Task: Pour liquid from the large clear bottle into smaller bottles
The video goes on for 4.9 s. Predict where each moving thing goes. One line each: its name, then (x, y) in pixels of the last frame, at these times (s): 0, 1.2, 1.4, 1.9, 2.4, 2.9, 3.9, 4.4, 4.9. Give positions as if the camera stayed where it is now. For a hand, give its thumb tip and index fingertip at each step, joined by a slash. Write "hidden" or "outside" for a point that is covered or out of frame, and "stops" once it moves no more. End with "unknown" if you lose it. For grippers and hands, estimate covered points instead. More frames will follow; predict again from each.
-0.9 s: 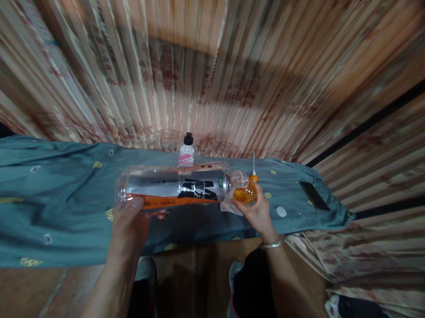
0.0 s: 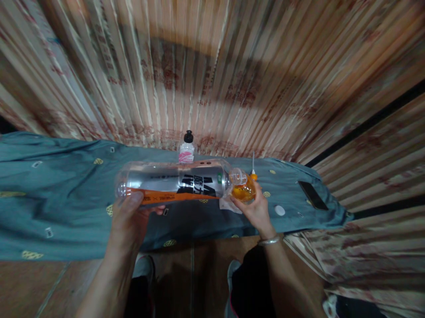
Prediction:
large clear bottle with silver and orange label: (177, 182) (175, 182) (174, 183) (176, 182) (183, 182) (184, 183) (190, 186) (195, 191) (195, 190)
left hand: (147, 191)/(149, 187) (143, 191)/(147, 187) (140, 192)/(145, 189) (146, 192)/(147, 189) (151, 191)/(150, 190) (152, 194)/(147, 190) (160, 200)/(153, 197) (168, 211)/(158, 206) (169, 218)/(163, 204)

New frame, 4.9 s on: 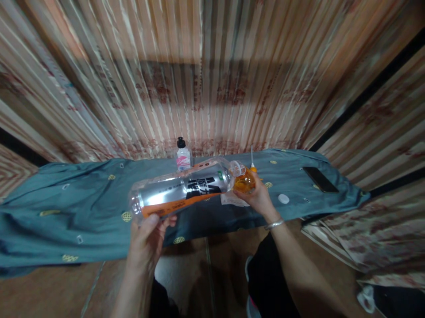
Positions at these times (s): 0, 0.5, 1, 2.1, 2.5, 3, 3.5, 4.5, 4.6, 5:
left hand: (160, 211)/(160, 203) (178, 216)/(166, 209) (175, 213)/(165, 206) (169, 207)/(163, 198) (170, 206)/(164, 194) (169, 206)/(163, 196) (169, 206)/(163, 199) (169, 207)/(161, 199) (169, 207)/(162, 201) (169, 208)/(160, 204)

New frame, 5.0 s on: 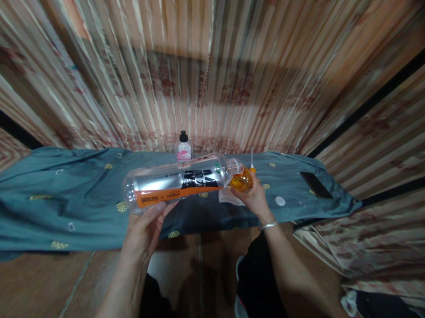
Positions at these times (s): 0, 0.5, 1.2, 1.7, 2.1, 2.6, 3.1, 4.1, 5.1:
left hand: (169, 199)/(160, 195) (167, 199)/(160, 190) (170, 199)/(159, 187) (170, 198)/(161, 189) (169, 198)/(160, 191) (168, 198)/(160, 189) (167, 198)/(160, 192) (168, 198)/(161, 188) (168, 198)/(160, 187)

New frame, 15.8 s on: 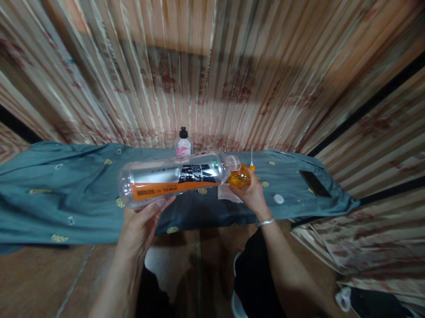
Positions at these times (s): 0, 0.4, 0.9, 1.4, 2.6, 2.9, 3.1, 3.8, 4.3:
large clear bottle with silver and orange label: (176, 176) (175, 176) (175, 175) (175, 175) (174, 177) (176, 177) (176, 178) (180, 178) (185, 181)
left hand: (169, 196)/(158, 187) (170, 196)/(158, 185) (169, 196)/(157, 189) (169, 195)/(157, 186) (165, 196)/(154, 185) (164, 197)/(153, 188) (161, 195)/(152, 187) (162, 194)/(156, 190) (168, 200)/(159, 192)

